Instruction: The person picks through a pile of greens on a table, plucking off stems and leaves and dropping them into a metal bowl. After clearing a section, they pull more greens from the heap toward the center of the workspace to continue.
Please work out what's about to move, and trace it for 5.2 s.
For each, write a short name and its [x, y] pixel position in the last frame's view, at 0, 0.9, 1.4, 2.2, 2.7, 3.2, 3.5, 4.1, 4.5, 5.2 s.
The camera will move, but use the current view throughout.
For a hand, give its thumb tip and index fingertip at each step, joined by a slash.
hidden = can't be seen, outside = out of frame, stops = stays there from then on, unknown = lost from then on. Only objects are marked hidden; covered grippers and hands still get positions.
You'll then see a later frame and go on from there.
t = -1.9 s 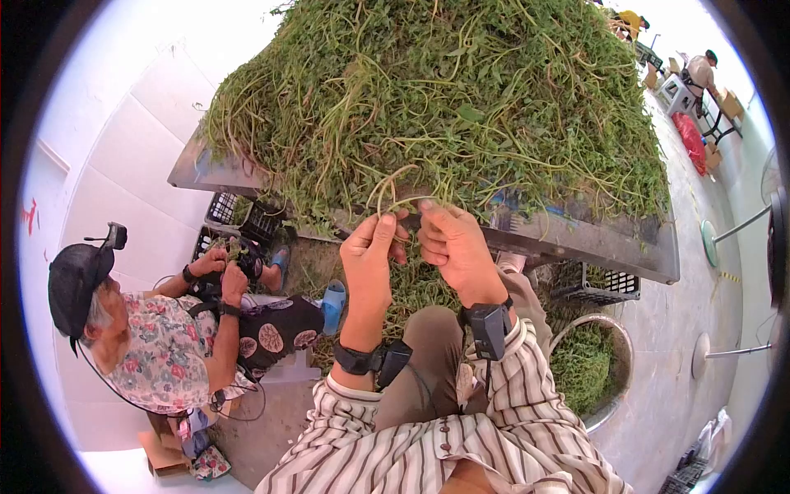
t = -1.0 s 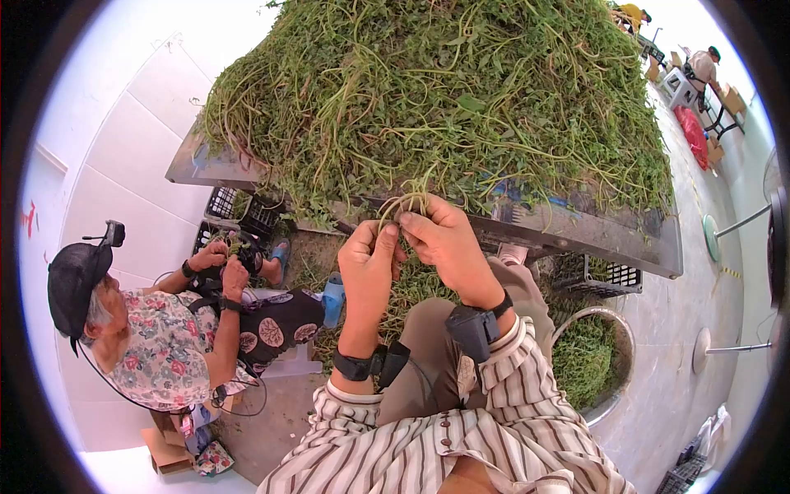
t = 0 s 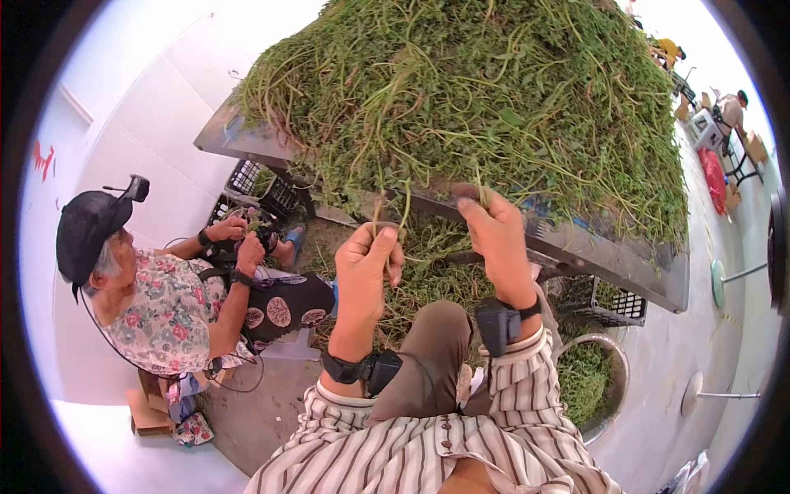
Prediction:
bunch of green stems: [397, 222] [433, 197] [462, 216] [521, 192] [533, 198] [532, 198] [517, 193] [492, 204] [478, 213] [500, 200]
leafy green sprig: hidden hidden hidden hidden [464, 137] [456, 71] [477, 120] [494, 161] [460, 193] hidden
left hand: [388, 227]/[395, 236] [427, 232]/[429, 228] [424, 250]/[429, 247] [424, 196]/[424, 169] [451, 139]/[453, 130] [423, 68]/[431, 76] [447, 151]/[451, 146] [443, 195]/[450, 171] [443, 187]/[463, 167] [395, 126]/[392, 114]
right hand: [462, 199]/[460, 202] [459, 207]/[442, 204] [493, 189]/[479, 191] [549, 180]/[533, 178] [554, 186]/[537, 184] [537, 184]/[525, 183] [510, 187]/[500, 189] [493, 195]/[484, 208] [468, 220]/[466, 239] [494, 204]/[484, 218]

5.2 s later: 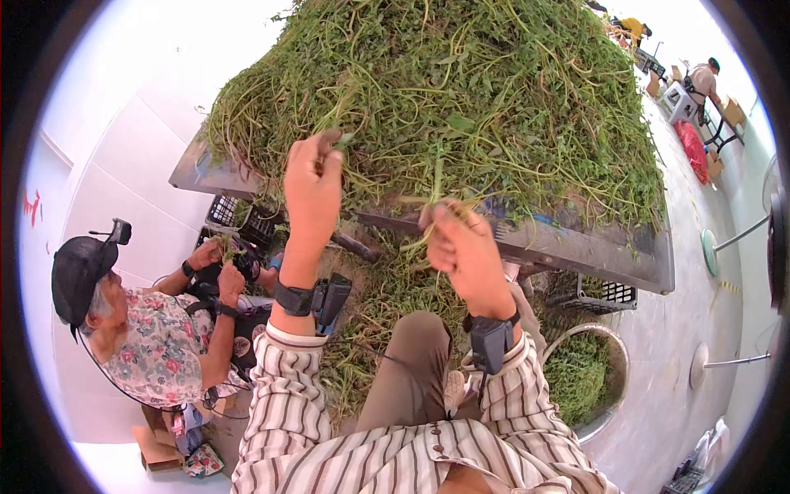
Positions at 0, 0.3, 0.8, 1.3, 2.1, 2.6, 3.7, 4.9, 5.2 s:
bunch of green stems: [439, 210] [465, 211] [465, 215] [459, 218] [467, 210] [463, 211] [469, 203] [457, 199] [436, 208]
left hand: [333, 152]/[329, 140] [376, 179]/[383, 164] [348, 191]/[360, 173] [345, 149]/[348, 153] [381, 131]/[383, 122] [356, 100]/[351, 98] [399, 189]/[418, 177] [410, 199]/[421, 188] [382, 179]/[389, 168]
right hand: [433, 216]/[425, 231] [478, 192]/[461, 204] [478, 194]/[466, 208] [473, 195]/[461, 206] [478, 194]/[465, 204] [474, 192]/[460, 204] [463, 194]/[451, 189] [445, 195]/[447, 211] [426, 208]/[428, 229]

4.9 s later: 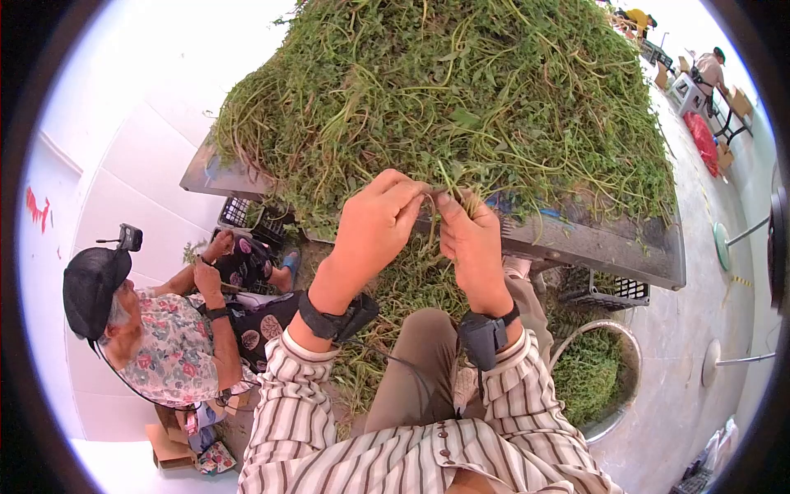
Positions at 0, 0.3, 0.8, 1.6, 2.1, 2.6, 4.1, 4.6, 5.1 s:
bunch of green stems: [459, 198] [439, 207] [431, 214] [485, 199] [499, 196] [502, 195] [413, 236] [399, 239] [444, 214]
thin green sprig: hidden hidden hidden hidden [452, 76] [425, 64] [384, 200] [361, 205] hidden
left hand: [412, 199]/[423, 188] [384, 180]/[390, 169] [390, 193]/[399, 182] [411, 136]/[411, 114] [455, 83]/[449, 73] [416, 91]/[424, 98] [391, 212]/[402, 222] [325, 159]/[338, 165] [308, 178]/[317, 179]
right hand: [447, 194]/[450, 210] [429, 208]/[431, 228] [419, 224]/[427, 241] [484, 192]/[472, 207] [502, 190]/[489, 202] [503, 189]/[490, 204] [405, 242]/[403, 258] [392, 247]/[397, 264] [443, 217]/[435, 229]

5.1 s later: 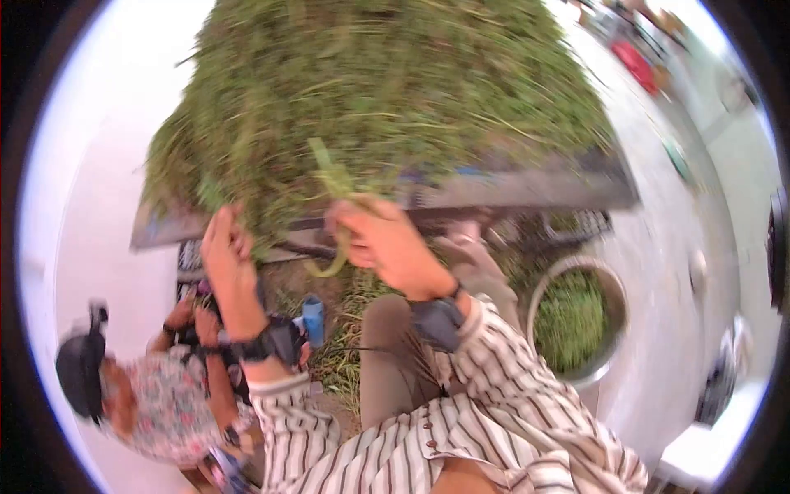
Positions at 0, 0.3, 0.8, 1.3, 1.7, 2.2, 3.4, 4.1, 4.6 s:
bunch of green stems: [341, 204] [442, 190] [607, 315] hidden hidden hidden hidden hidden hidden
long branched green stem: hidden hidden hidden hidden hidden hidden [285, 135] [288, 175] [291, 184]
left hand: [221, 209]/[232, 207] [288, 292]/[269, 268] [297, 324]/[279, 302] [305, 328]/[292, 309] [282, 297]/[276, 281] [221, 158]/[219, 147] [330, 153]/[334, 144] [249, 154]/[243, 141] [248, 168]/[246, 170]
right hand: [340, 207]/[337, 221] [439, 188]/[424, 199] [623, 318]/[631, 313] [398, 343]/[377, 337] [316, 232]/[309, 246] [347, 188]/[335, 206] [358, 181]/[348, 180] [360, 180]/[353, 171] [357, 183]/[350, 174]

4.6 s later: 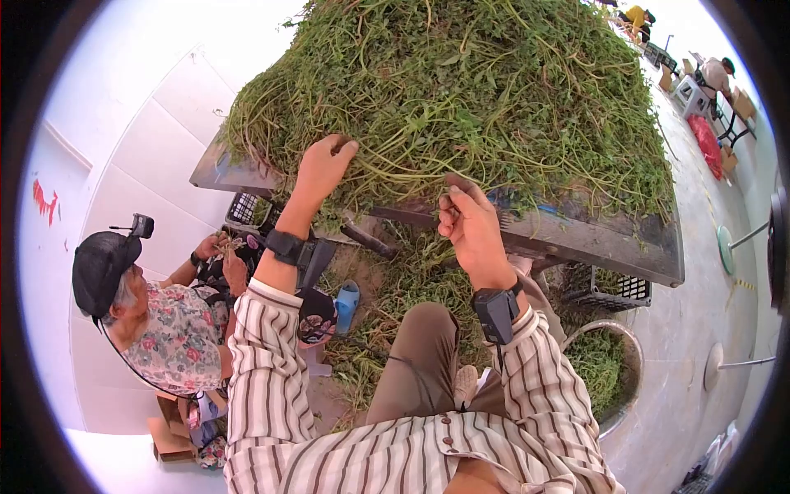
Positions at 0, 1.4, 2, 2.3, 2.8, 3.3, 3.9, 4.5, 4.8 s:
long branched green stem: [385, 170] [383, 164] [379, 205] [377, 235] [381, 238] [387, 250] [392, 261] [321, 284] [334, 270]
left hand: [350, 142]/[345, 143] [372, 135]/[373, 131] [367, 212]/[366, 204] [348, 252]/[353, 247] [378, 260]/[359, 227] [379, 274]/[377, 263] [382, 277]/[385, 279] [310, 303]/[326, 306] [326, 282]/[341, 282]
right hand: [455, 189]/[448, 179] [442, 196]/[430, 195] [419, 191]/[404, 189] [412, 200]/[399, 201] [379, 225]/[378, 232] [412, 201]/[404, 209] [423, 196]/[420, 210] [516, 152]/[507, 151] [413, 200]/[400, 207]

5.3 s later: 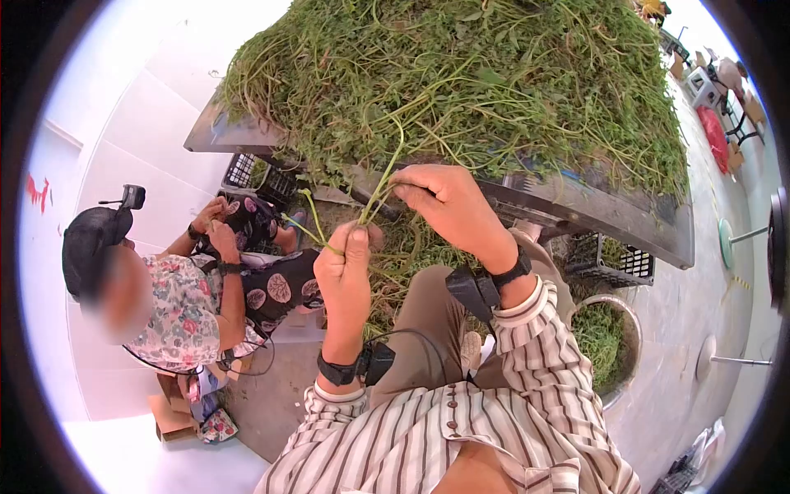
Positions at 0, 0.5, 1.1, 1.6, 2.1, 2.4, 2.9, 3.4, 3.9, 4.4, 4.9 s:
long branched green stem: [367, 215] [349, 228] [385, 226] [319, 234] [327, 212] [346, 192] [481, 134] [450, 157] [449, 150] [434, 151] [439, 166]
left hand: [360, 229]/[374, 234] [337, 244]/[355, 249] [367, 248]/[382, 256] [307, 240]/[327, 242] [305, 199]/[324, 197] [346, 177]/[361, 171] [379, 194]/[385, 177] [380, 175]/[400, 167] [401, 196]/[393, 199] [411, 190]/[409, 179] [404, 195]/[409, 185]
right hand: [403, 195]/[392, 184] [489, 137]/[487, 125] [448, 165]/[443, 156] [438, 181]/[437, 182] [399, 232]/[384, 205] [402, 223]/[391, 204] [479, 142]/[466, 141] [456, 155]/[443, 159] [447, 161]/[434, 168] [437, 170]/[429, 178] [465, 151]/[445, 152]

